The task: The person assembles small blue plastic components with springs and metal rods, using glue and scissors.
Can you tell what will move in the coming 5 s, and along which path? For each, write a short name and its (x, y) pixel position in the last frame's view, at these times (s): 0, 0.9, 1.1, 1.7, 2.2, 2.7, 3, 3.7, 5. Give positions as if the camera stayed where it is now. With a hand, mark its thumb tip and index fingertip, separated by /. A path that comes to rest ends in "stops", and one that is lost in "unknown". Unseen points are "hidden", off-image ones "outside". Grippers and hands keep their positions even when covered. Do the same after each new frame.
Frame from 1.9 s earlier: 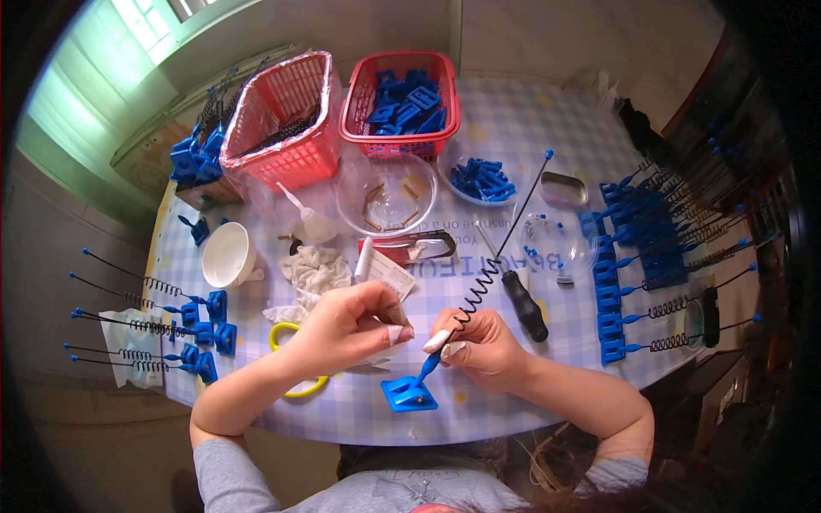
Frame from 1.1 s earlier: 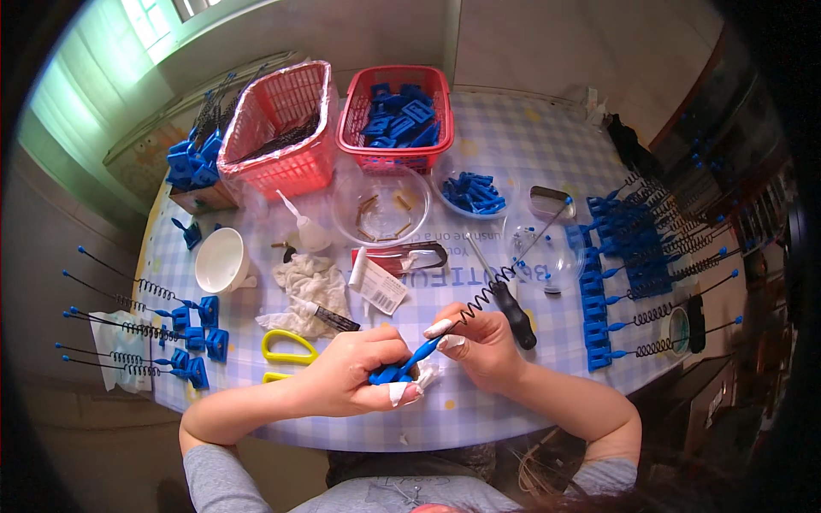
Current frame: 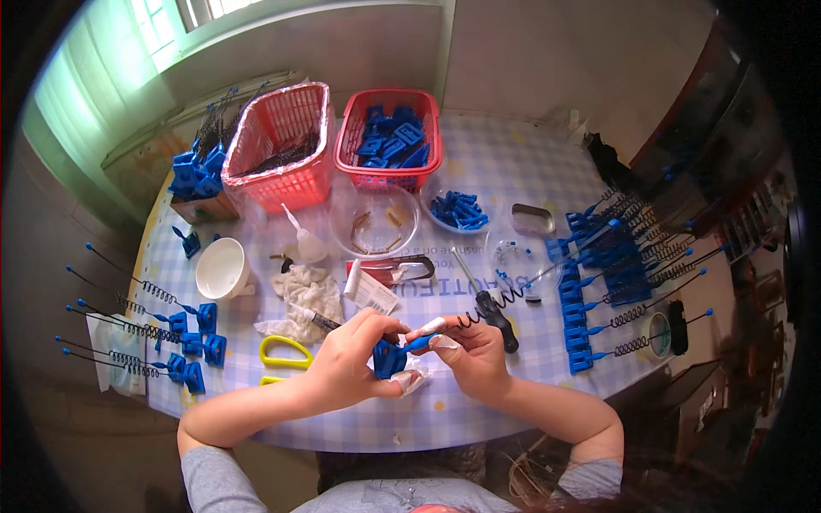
spring antenna with blue base: (464, 322) (535, 423) (618, 423) (636, 374) (632, 346) stops
small crumpled white tissue: (414, 374) (415, 383) (415, 379) (414, 382) (414, 382) (416, 384) (418, 386) (421, 425) hidden
left hand: (412, 377)/(402, 333) (420, 437)/(437, 365) (418, 429)/(433, 366) (421, 421)/(432, 371) (420, 418)/(434, 374) (421, 419)/(434, 381) (418, 414)/(429, 381) (393, 442)/(409, 432) (418, 330)/(413, 325)
right hand: (433, 347)/(419, 331) (473, 414)/(478, 402) (565, 400)/(573, 393) (594, 369)/(599, 365) (590, 345)/(597, 344) (587, 342)/(595, 343) (591, 340)/(594, 338) (611, 342)/(623, 329) (611, 348)/(631, 326)

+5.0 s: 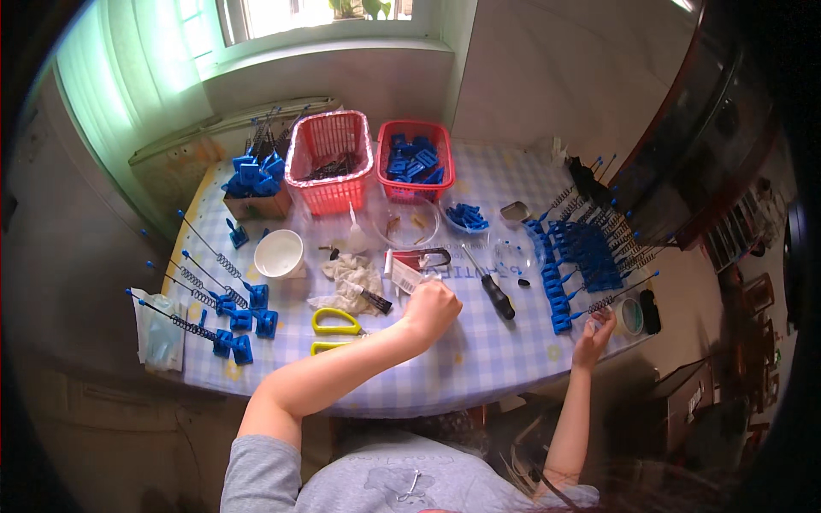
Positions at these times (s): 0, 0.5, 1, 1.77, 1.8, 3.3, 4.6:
blue square plate with round hole: hidden hidden hidden hidden hidden (419, 232) (428, 326)
blue slotted base block: hidden hidden hidden hidden hidden (427, 256) (442, 321)
left hand: (436, 307)/(432, 304) (429, 305)/(434, 295) outside/(361, 497) outside/(367, 511) outside/(370, 504) (391, 276)/(387, 246) (410, 328)/(406, 331)
right hand: (590, 322)/(605, 305) (593, 340)/(619, 327) (469, 231)/(478, 206) (414, 168)/(412, 169) (414, 168)/(411, 168) (424, 235)/(416, 232) (445, 335)/(432, 300)

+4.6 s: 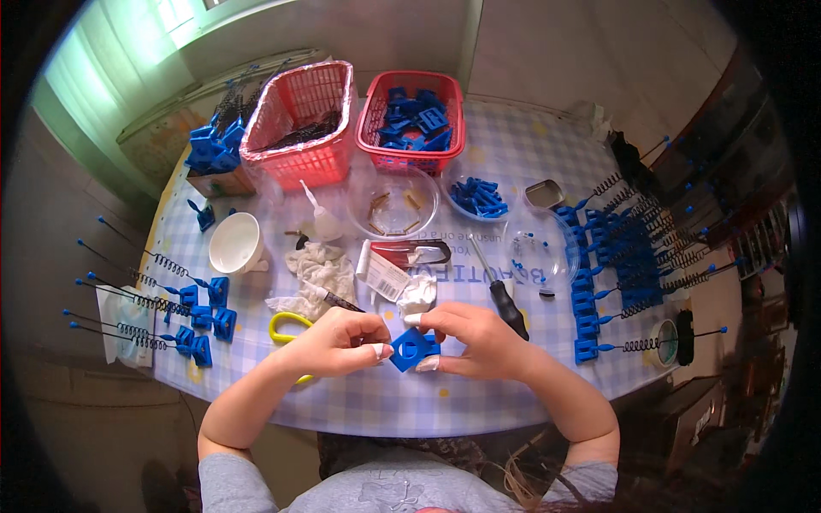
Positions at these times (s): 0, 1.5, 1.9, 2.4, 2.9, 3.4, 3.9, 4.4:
blue square plate with round hole: (408, 350) (417, 308) (433, 290) (435, 284) (427, 294) (420, 304) stops
white glue bottle with long nozzle: (325, 223) (324, 251) (321, 273) (326, 265) (297, 258) (310, 264) stops
left hand: (385, 351)/(381, 351) (327, 269)/(322, 250) (320, 289)/(325, 262) (309, 267)/(320, 251) (288, 260)/(285, 248) (300, 260)/(303, 255) stops
right hand: (429, 364)/(414, 320) (436, 332)/(434, 292) (452, 316)/(450, 274) (455, 310)/(455, 268) (447, 320)/(446, 279) (438, 327)/(438, 287) stops

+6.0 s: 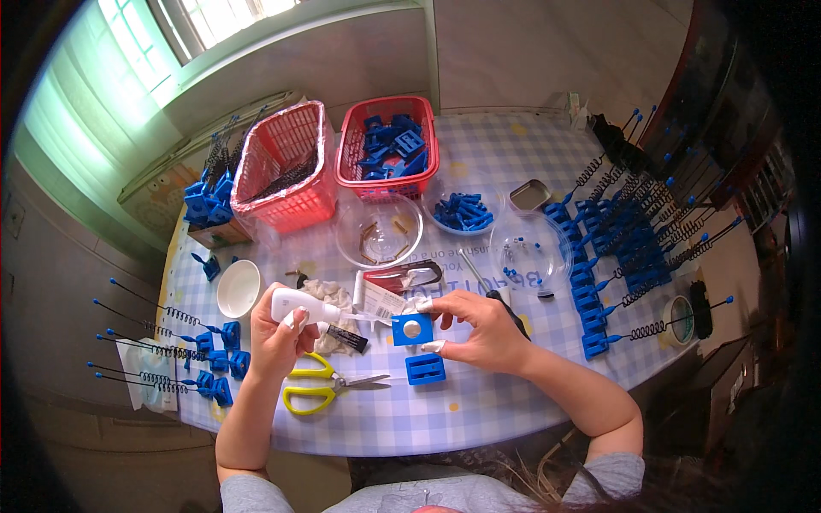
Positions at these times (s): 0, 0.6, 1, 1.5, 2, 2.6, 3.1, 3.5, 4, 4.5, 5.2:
white glue bottle with long nozzle: (305, 308) (306, 308) (306, 308) (305, 304) (308, 313) (305, 306) (308, 313) (308, 313) (307, 311) (304, 305) (321, 323)
left hand: (300, 306)/(297, 305) (301, 306)/(298, 306) (301, 306)/(298, 306) (301, 302)/(299, 302) (305, 309)/(301, 307) (301, 305)/(298, 304) (303, 310)/(300, 306) (305, 312)/(301, 307) (301, 308)/(298, 305) (298, 301)/(297, 300) (318, 326)/(310, 312)

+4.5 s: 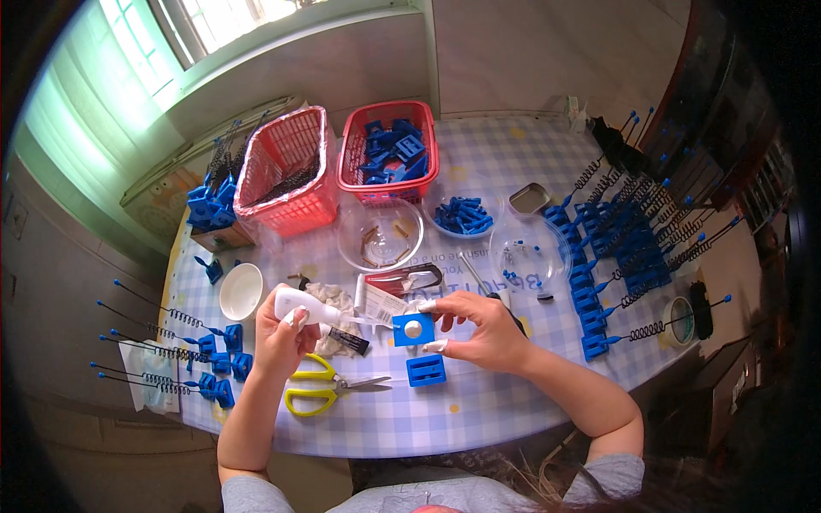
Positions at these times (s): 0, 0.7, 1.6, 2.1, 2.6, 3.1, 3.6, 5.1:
white glue bottle with long nozzle: (307, 308) (323, 325) (326, 328) (328, 329) (328, 333) (316, 306) (301, 287) (331, 340)
left hand: (301, 304)/(299, 302) (320, 328)/(312, 315) unknown
right hand: (438, 348)/(429, 310) (431, 360)/(419, 321) (429, 360)/(417, 322) (432, 360)/(418, 321) (433, 358)/(419, 321) (433, 358)/(420, 319) stops

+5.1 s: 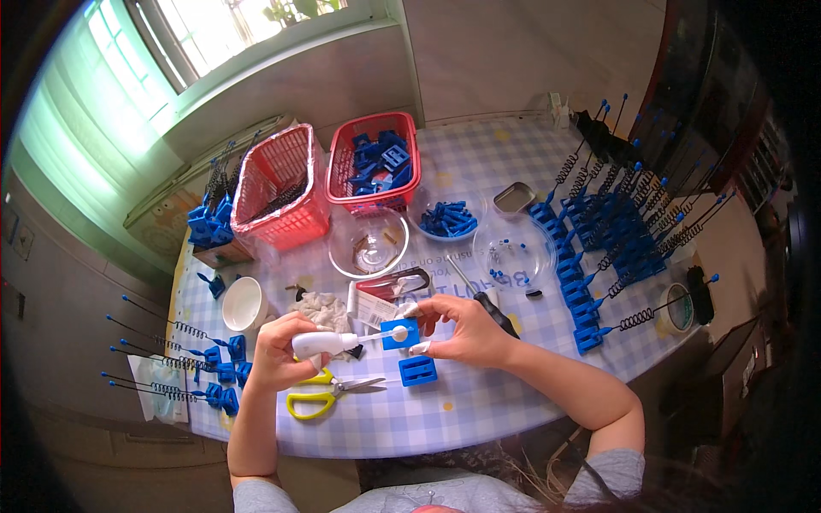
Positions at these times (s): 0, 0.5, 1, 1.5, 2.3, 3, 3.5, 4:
blue square plate with round hole: (400, 333) (400, 331) (401, 316) (413, 307) (404, 328) (405, 336) (426, 317) (425, 318)
white glue bottle with long nozzle: (325, 344) (315, 317) (297, 275) (304, 270) (313, 272) stops
left hand: (328, 358)/(319, 337) (308, 329)/(304, 304) (302, 290)/(296, 260) (314, 281)/(310, 263) (357, 351)/(348, 308) (392, 361)/(382, 322) (409, 370)/(391, 309) (406, 381)/(403, 345)
right hand: (419, 353)/(410, 316) (418, 352)/(410, 315) (416, 340)/(408, 301) (425, 340)/(428, 289) (422, 350)/(418, 309) (417, 361)/(408, 312) (425, 343)/(418, 296) (428, 340)/(414, 298)

